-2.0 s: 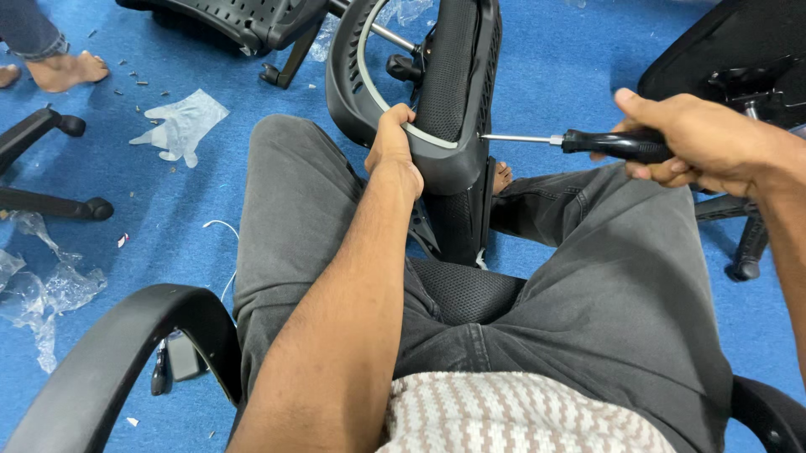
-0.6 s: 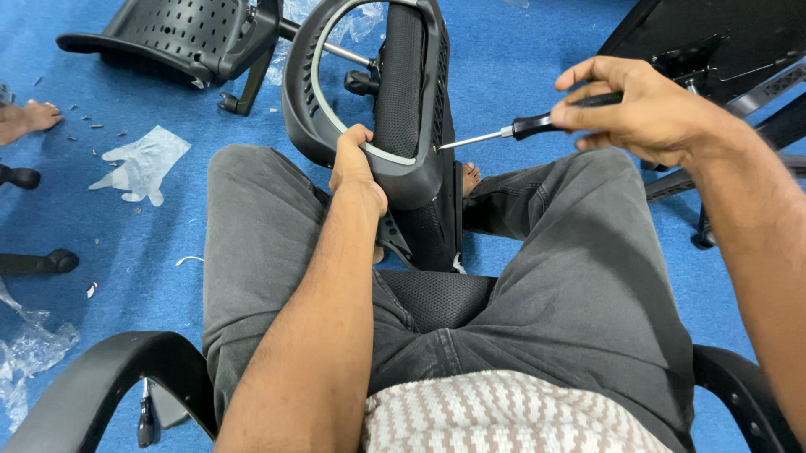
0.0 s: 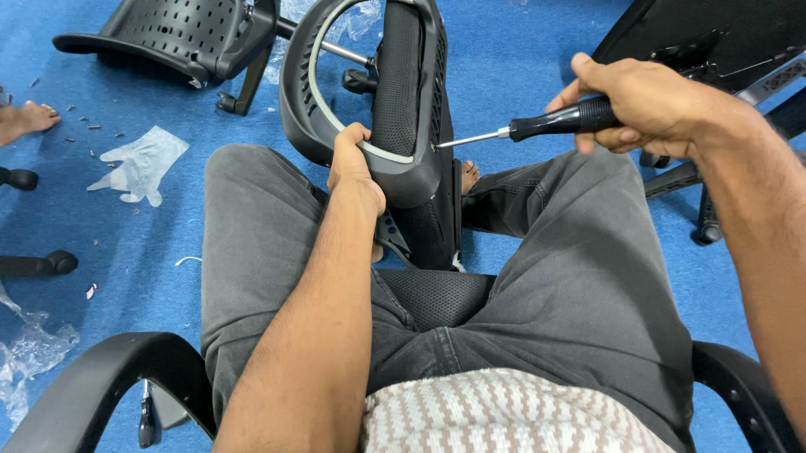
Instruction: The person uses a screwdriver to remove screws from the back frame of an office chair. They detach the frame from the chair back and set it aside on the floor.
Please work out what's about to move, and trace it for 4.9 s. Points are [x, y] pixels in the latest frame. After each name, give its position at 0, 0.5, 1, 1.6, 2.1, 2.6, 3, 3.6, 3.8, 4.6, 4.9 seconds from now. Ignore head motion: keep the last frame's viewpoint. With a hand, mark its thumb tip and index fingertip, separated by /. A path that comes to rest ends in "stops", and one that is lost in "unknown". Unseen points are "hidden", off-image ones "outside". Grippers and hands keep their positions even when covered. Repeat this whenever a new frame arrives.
black-handled screwdriver: [531, 126] [533, 117] [531, 131] [533, 129] [543, 119] [546, 117] [540, 120] [528, 141] [527, 126] stops
right hand: [566, 102]/[562, 95] [556, 91]/[572, 84] [559, 90]/[558, 102] [546, 114]/[559, 101] [590, 72]/[574, 90] [577, 94]/[573, 93] [579, 108]/[579, 93] [546, 138]/[559, 152] [542, 140]/[537, 116] [540, 121]/[556, 133] [546, 125]/[567, 142]

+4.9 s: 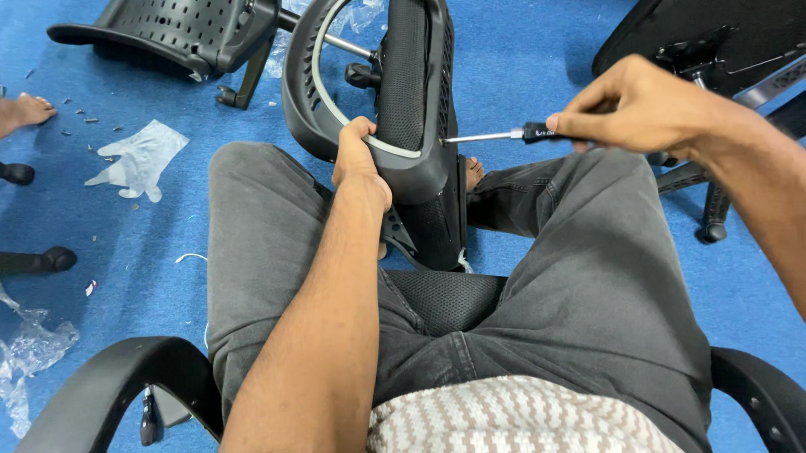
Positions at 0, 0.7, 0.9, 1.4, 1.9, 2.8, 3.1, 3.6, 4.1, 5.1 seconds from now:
black-handled screwdriver: [536, 132] [533, 119] [518, 113] [511, 108] [517, 119] [536, 126] [538, 127] [534, 130] [545, 121] [567, 137]
black chair seat with armrests: [416, 128] [415, 130] [408, 129] [411, 134] [411, 132] [422, 133] [422, 134] [420, 136] [425, 140] [435, 145]
left hand: [369, 124]/[378, 134] [367, 124]/[373, 135] [358, 120]/[371, 128] [347, 116]/[363, 122] [347, 118]/[368, 124] [371, 126]/[378, 137] [371, 127]/[376, 142] [368, 129]/[376, 140] [378, 134]/[384, 147] [393, 144]/[395, 162]
right hand: [559, 130]/[580, 147] [545, 120]/[547, 108] [537, 132]/[524, 104] [553, 111]/[531, 108] [567, 99]/[555, 106] [594, 91]/[604, 120] [596, 94]/[605, 122] [604, 66]/[578, 125] [578, 128]/[576, 107] [606, 126]/[602, 95]

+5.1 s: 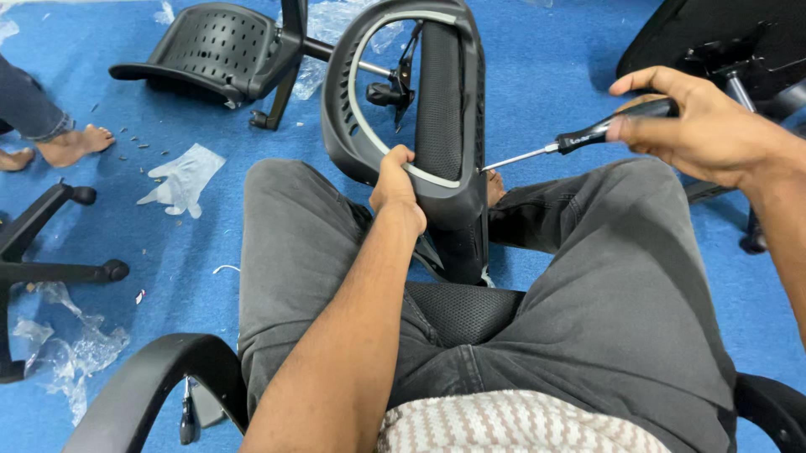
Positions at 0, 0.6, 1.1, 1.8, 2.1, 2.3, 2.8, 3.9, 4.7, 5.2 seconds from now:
black-handled screwdriver: [579, 138] [579, 146] [579, 151] [572, 145] [575, 149] [573, 145] [576, 143] [511, 163] [431, 179] [435, 155]
black chair seat with armrests: [450, 151] [452, 150] [451, 149] [445, 147] [448, 145] [447, 146] [451, 142] [393, 132] [382, 124] [392, 114]
left hand: [409, 151]/[412, 169] [410, 152]/[412, 169] [409, 149]/[414, 164] [404, 146]/[408, 163] [407, 145]/[408, 163] [406, 144]/[410, 160] [409, 140]/[412, 156] [289, 110]/[318, 112] [272, 164]/[325, 160] [432, 143]/[348, 155]
right hand: [619, 126]/[614, 95] [629, 97]/[603, 115] [621, 130]/[619, 114] [611, 133]/[614, 99] [599, 123]/[596, 103] [602, 132]/[605, 96] [611, 124]/[610, 114] [516, 158]/[509, 170] [426, 192]/[437, 190] [442, 168]/[433, 175]

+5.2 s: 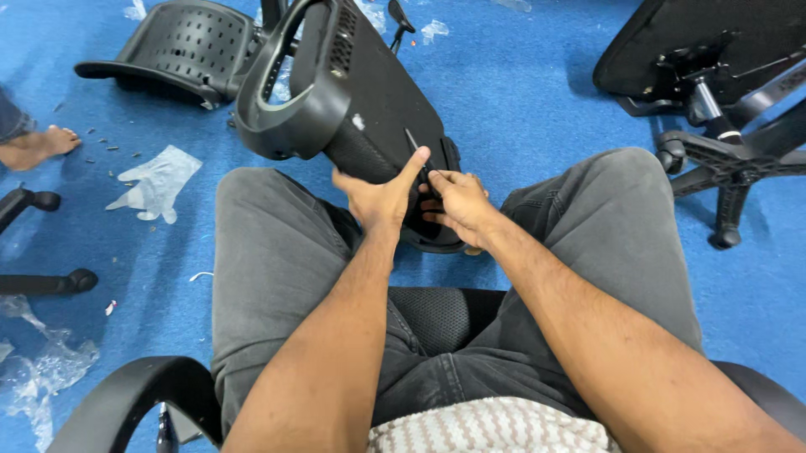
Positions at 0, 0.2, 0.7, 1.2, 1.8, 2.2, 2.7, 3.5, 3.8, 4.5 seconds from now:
black-handled screwdriver: [424, 161] [435, 173] [446, 181] [437, 207] [436, 179] [440, 183] [432, 193] [487, 169] [463, 178] [484, 168]
black chair seat with armrests: [382, 121] [372, 123] [382, 144] [367, 162] [342, 147] [329, 145] [314, 172] [358, 132] [373, 129] [375, 122]
left hand: [422, 152]/[337, 162] [408, 165]/[340, 181] [402, 163]/[364, 175] [388, 160]/[338, 170] [418, 183]/[385, 205] [434, 212]/[352, 196] [420, 222]/[380, 228] [434, 125]/[388, 148] [389, 107]/[342, 124] [378, 78]/[326, 100]
right hand: [432, 174]/[423, 182] [446, 176]/[441, 183] [459, 176]/[456, 183] [445, 203]/[478, 178] [443, 182]/[439, 187] [447, 192]/[443, 202] [445, 193]/[469, 177] [506, 166]/[482, 184] [476, 173]/[468, 184] [487, 173]/[473, 177]

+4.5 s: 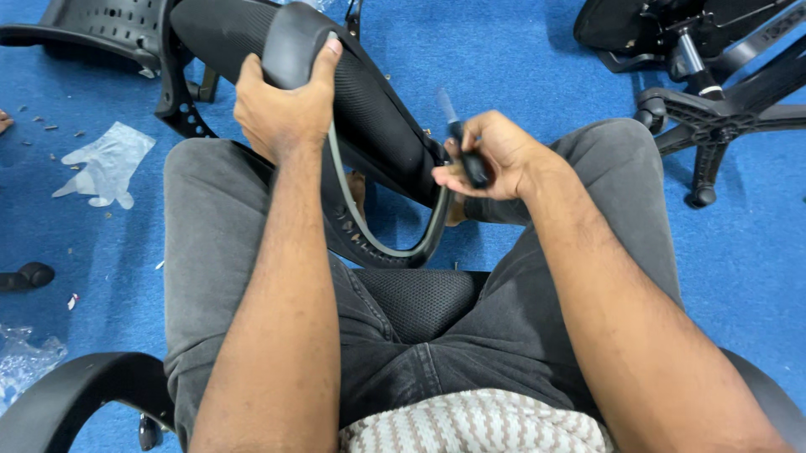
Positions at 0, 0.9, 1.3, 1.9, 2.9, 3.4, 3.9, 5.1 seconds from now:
black-handled screwdriver: [461, 141] [459, 172] [471, 175] [484, 227] [493, 158] [433, 132] [448, 168] [449, 166]
black chair seat with armrests: [338, 94] [331, 103] [343, 87] [424, 112] [407, 131] [389, 141] stops
left hand: [336, 44]/[282, 71] [319, 37]/[308, 96] [340, 40]/[329, 103] [463, 86]/[412, 142] [377, 86]/[356, 135] [331, 131]/[319, 171] [329, 119]/[319, 158] [327, 120]/[318, 160]
right hand: [464, 147]/[449, 152] [454, 137]/[457, 168] [443, 169]/[451, 187] [487, 204]/[488, 207] [479, 162]/[478, 171] [448, 130]/[464, 159] [471, 147]/[477, 158] [479, 142]/[482, 153]

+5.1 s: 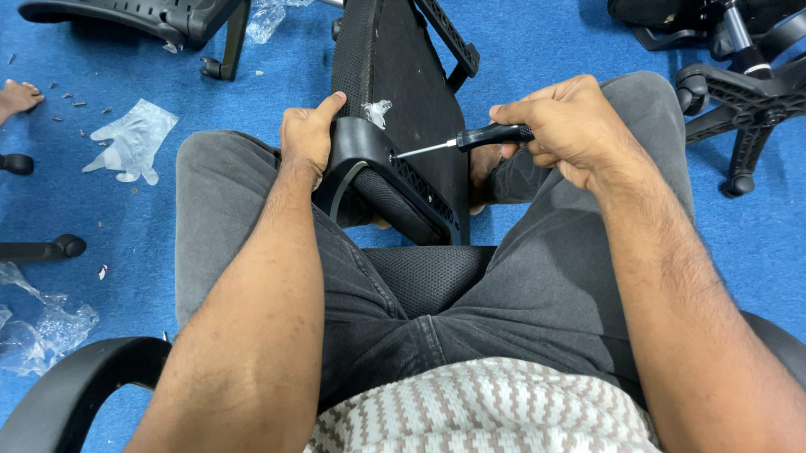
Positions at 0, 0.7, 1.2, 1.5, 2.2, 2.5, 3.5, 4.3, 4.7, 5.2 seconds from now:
left hand: [341, 96]/[332, 138] [342, 95]/[333, 139] [342, 95]/[332, 138] [342, 96]/[337, 137] [337, 96]/[333, 134] [336, 97]/[327, 138] [336, 99]/[327, 139] [336, 100]/[329, 135] [336, 98]/[331, 133] [328, 93]/[316, 128]
right hand: [498, 114]/[500, 126] [504, 112]/[509, 130] [509, 116]/[508, 137] [513, 115]/[510, 133] [503, 114]/[503, 167] [483, 117]/[501, 140] [499, 119]/[502, 157] [499, 149]/[488, 125] [508, 122]/[510, 103] [517, 121]/[516, 103]

